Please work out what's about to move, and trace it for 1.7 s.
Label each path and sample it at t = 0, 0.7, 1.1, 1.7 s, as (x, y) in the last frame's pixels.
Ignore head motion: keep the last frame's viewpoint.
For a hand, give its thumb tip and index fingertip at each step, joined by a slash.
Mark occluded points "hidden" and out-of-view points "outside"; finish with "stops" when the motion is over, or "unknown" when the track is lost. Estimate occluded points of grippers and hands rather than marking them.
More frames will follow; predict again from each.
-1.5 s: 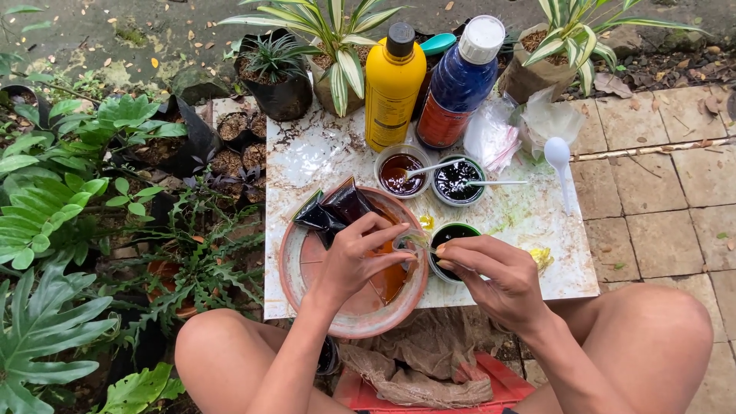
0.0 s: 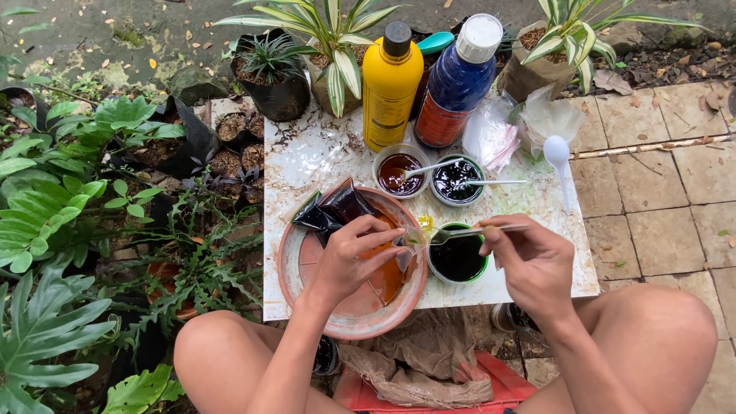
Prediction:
right hand: (487, 228)/(479, 225) (502, 216)/(497, 219) stops

